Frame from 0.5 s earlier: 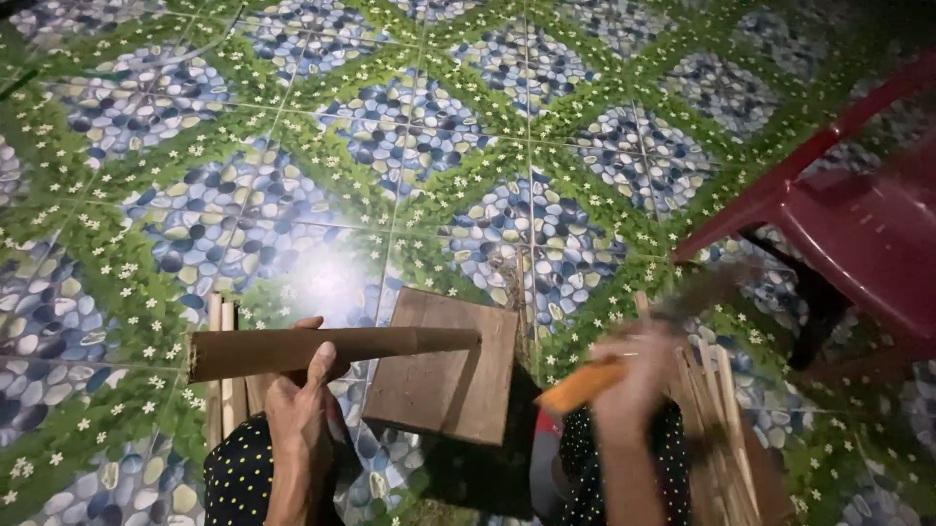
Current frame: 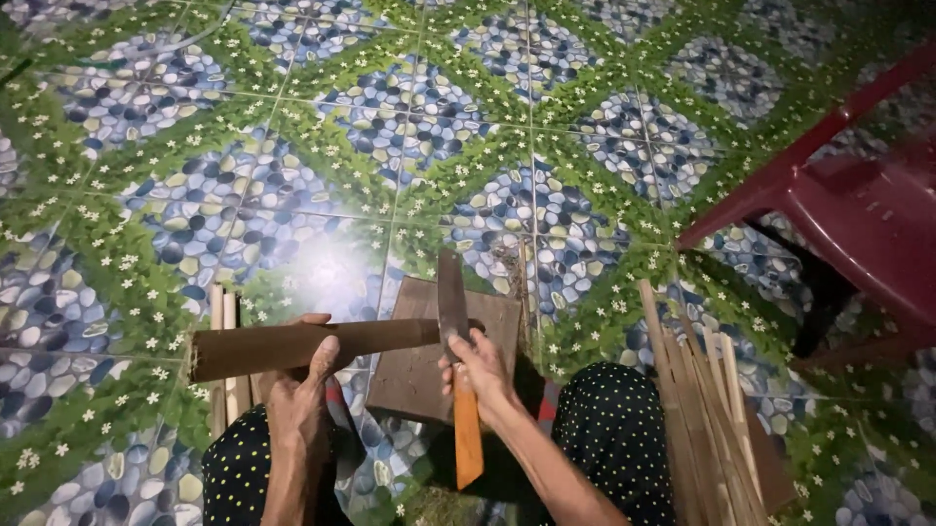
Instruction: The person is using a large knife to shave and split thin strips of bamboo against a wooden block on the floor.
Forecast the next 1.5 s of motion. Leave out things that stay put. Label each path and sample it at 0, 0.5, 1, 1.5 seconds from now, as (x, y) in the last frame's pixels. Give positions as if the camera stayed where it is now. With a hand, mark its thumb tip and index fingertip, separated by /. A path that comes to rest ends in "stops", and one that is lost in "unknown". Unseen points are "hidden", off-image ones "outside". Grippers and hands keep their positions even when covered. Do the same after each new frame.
large knife with orange handle: (459, 365) (452, 385) (445, 387) (458, 390)
left hand: (329, 339)/(328, 328) (336, 345)/(326, 333) (332, 343)/(301, 363) (333, 348)/(324, 342)
right hand: (449, 342)/(452, 342) (434, 350)/(434, 366) (426, 352)/(427, 368) (448, 346)/(445, 363)

